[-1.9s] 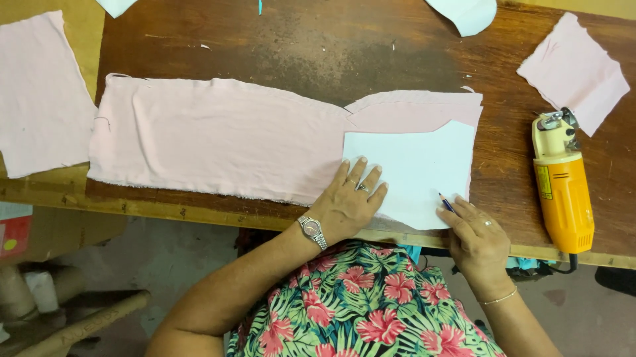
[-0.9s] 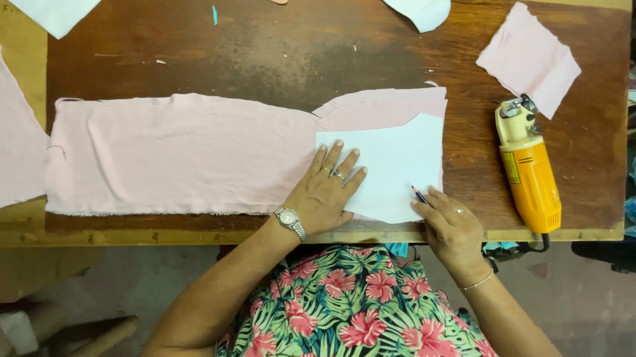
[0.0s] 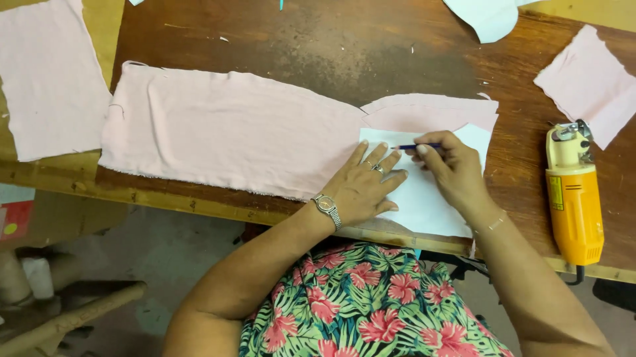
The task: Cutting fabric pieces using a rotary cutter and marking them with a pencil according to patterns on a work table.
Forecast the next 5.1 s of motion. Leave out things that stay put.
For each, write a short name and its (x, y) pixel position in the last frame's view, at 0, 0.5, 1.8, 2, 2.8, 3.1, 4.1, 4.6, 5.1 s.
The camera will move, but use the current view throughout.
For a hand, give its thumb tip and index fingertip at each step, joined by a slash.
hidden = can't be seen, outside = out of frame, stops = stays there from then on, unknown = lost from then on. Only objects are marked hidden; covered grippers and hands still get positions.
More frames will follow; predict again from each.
dark blue pencil: (415, 147) (386, 127) (452, 137) (450, 136) (471, 137) (482, 133) (496, 134) (513, 145) (533, 199)
left hand: (402, 208)/(407, 172) (391, 202)/(401, 173) (408, 191)/(406, 168) (424, 187)/(422, 155) (423, 194)/(444, 156) (420, 187)/(455, 155) (432, 164)/(472, 146) (428, 174)/(472, 145) (401, 154)/(410, 130)
right hand: (422, 148)/(419, 139) (388, 130)/(384, 123) (458, 140)/(454, 134) (455, 139)/(451, 133) (480, 141)/(476, 134) (492, 136)/(487, 131) (502, 142)/(501, 134) (520, 155)/(518, 144) (535, 202)/(543, 202)

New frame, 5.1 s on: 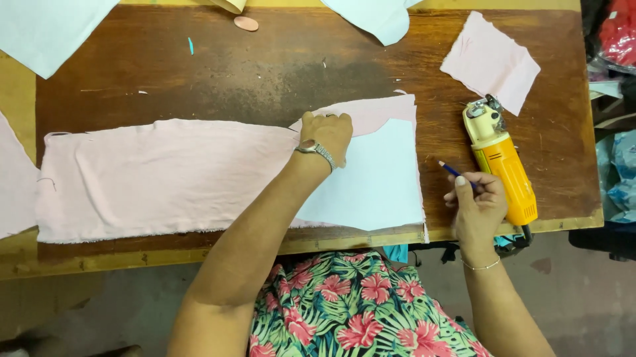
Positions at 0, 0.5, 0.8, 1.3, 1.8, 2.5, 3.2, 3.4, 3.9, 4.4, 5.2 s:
white paper pattern piece: (363, 178) (246, 25) (211, 110) stops
dark blue pencil: (457, 175) (443, 197) (373, 170) (278, 55) (283, 63) (293, 77) stops
yellow electric rotary cutter: (500, 161) (500, 161) (500, 161) (500, 161) (496, 180) (505, 161) (444, 273) (433, 271) (411, 271) (404, 257) (383, 223)
left hand: (338, 159)/(341, 135) (218, 36)/(213, 30) (233, 80)/(221, 59) (211, 200)/(211, 197) (233, 198)/(232, 192) (234, 203)/(229, 195) (297, 255)/(292, 238) (304, 245)/(313, 232) (323, 217)/(321, 227) (332, 225)/(327, 231) (339, 233)/(333, 239)
right hand: (462, 176)/(469, 175) (443, 196)/(447, 186) (392, 164)/(386, 150) (315, 53)/(307, 48) (483, 177)/(511, 155) (482, 172)/(521, 166) (450, 290)/(430, 269) (437, 291)/(425, 273) (415, 298)/(417, 284) (403, 277)/(410, 265) (382, 244)/(390, 233)

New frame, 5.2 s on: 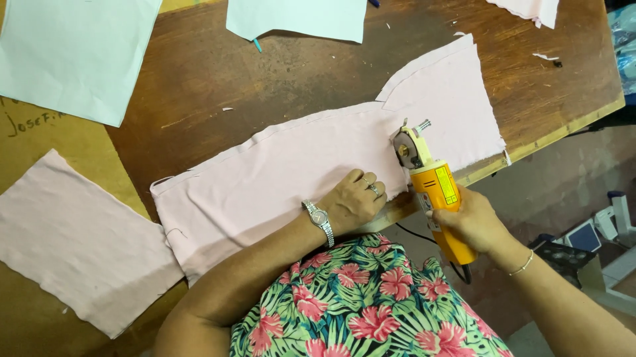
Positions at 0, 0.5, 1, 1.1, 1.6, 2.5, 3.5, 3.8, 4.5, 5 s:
yellow electric rotary cutter: (437, 194) (423, 141) (558, 174) (573, 186) (594, 164) (561, 166) stops
long pink fabric piece: (283, 180) (285, 180) (270, 173) (254, 179) (208, 111) stops
left hand: (385, 195)/(377, 200) (388, 196)/(380, 202) (362, 170)/(361, 174) (338, 162)/(340, 169) (396, 123)/(403, 134) (412, 96)/(419, 101) (444, 213)/(468, 200) (417, 151)/(432, 148) (360, 108)/(372, 96) (389, 132)/(404, 127)
right hand: (428, 217)/(438, 208) (413, 160)/(420, 153) (579, 190)/(526, 166) (587, 203)/(546, 175) (563, 201)/(627, 157) (368, 211)/(392, 206) (329, 256)/(317, 249) (319, 239)/(325, 234) (305, 229)/(304, 227) (309, 224)/(309, 219)

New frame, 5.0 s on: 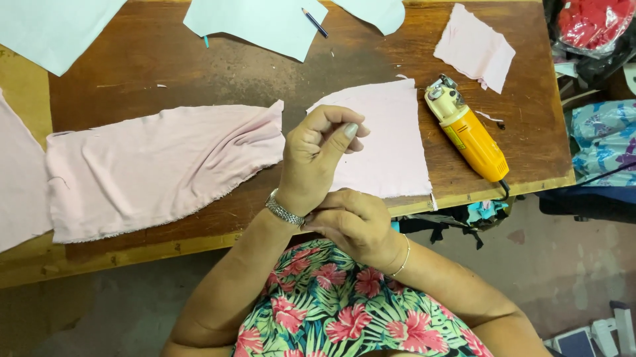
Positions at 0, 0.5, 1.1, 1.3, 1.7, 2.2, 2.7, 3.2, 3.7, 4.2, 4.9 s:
yellow electric rotary cutter: (467, 131) (467, 131) (460, 122) (462, 121) (528, 106) (503, 109) (495, 108) (477, 107) (462, 102) (433, 95) (473, 78)
squarish pink fabric panel: (373, 140) (373, 140) (368, 141) (369, 144) (368, 143) (364, 145) (351, 147) (351, 147) (351, 147) (351, 147) (350, 140)
left hand: (352, 126)/(360, 120) (349, 148)/(358, 142) (330, 199)/(335, 198) (335, 191)/(341, 192) (347, 186)/(349, 190) (390, 170)/(390, 179) (403, 174)/(391, 142) (397, 176)/(382, 141) (394, 177)/(380, 142) (393, 179)/(379, 144) (331, 154)/(305, 122)
right hand: (309, 222)/(308, 216) (312, 245)/(330, 225) (448, 155)/(483, 117) (455, 151)/(481, 123) (559, 121)/(503, 119) (527, 120)/(483, 115) (507, 129)/(500, 112) (491, 127)/(484, 105) (473, 123)/(467, 99) (441, 116)/(443, 97) (472, 108)/(471, 91)

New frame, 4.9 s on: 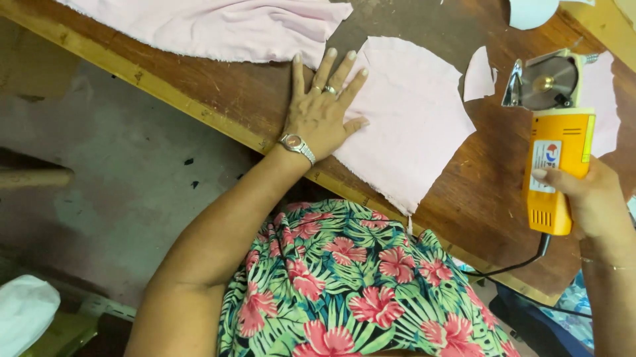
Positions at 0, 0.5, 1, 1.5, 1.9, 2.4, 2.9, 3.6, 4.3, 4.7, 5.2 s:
yellow electric rotary cutter: (558, 145) (468, 227) (451, 238) (452, 219) (455, 218) (451, 209) (453, 202) (446, 181) (437, 155) (427, 135) (404, 92)
squarish pink fabric panel: (396, 121) (392, 83) stops
thin pink fabric strip: hidden hidden hidden hidden hidden hidden (387, 175) (379, 163) (373, 151) (366, 141) (360, 130)
left hand: (365, 122)/(364, 70) (345, 149)/(358, 101) (355, 190)/(345, 191) (342, 175)/(336, 178) (343, 172)/(334, 174) (346, 168)/(337, 174) (386, 192)/(396, 189) (398, 193)/(395, 191) (403, 189)/(402, 190) (405, 190)/(402, 190) (404, 186)/(396, 186)
right hand: (534, 173)/(544, 156) (467, 260)/(472, 229) (459, 271)/(460, 226) (453, 254)/(458, 217) (456, 252)/(460, 215) (447, 241)/(453, 212) (447, 235)/(455, 203) (440, 218)/(454, 189) (425, 193)/(442, 167) (419, 173)/(434, 146) (393, 129)/(410, 102)

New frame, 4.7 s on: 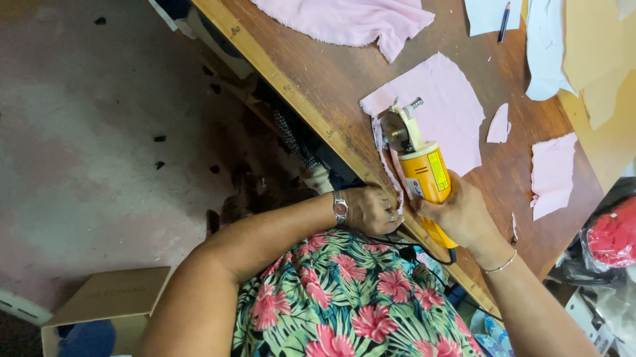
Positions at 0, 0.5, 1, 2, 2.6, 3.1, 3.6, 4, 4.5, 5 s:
yellow electric rotary cutter: (423, 173) (411, 132) (460, 241) (449, 258) (434, 261) (433, 261) (434, 256) (450, 239) (463, 233) (469, 217)
long pink fabric piece: (343, 20) (343, 20) (343, 20) (343, 20) (343, 20) (343, 20) outside outside stops
squarish pink fabric panel: (432, 119) (432, 119) (432, 119) (381, 129) (354, 117) (359, 120) (350, 127) (350, 135) (364, 146) (364, 146)
thin pink fabric strip: (387, 167) (382, 156) (360, 138) outside outside outside outside outside hidden hidden
left hand: (400, 218)/(397, 218) (399, 214)/(391, 214) (314, 116)/(312, 117) (341, 152)/(327, 93) (349, 120)/(344, 67) (350, 171)/(353, 114) (313, 79)/(292, 33) (361, 185)/(370, 136) (376, 185)/(386, 125) (376, 184)/(380, 123)
right hand: (413, 205)/(428, 184) (398, 162)/(413, 142) (459, 262)/(449, 249) (443, 279)/(435, 263) (430, 282)/(424, 263) (426, 284)/(423, 266) (431, 280)/(426, 264) (447, 262)/(450, 247) (461, 261)/(466, 236) (468, 246)/(471, 219)

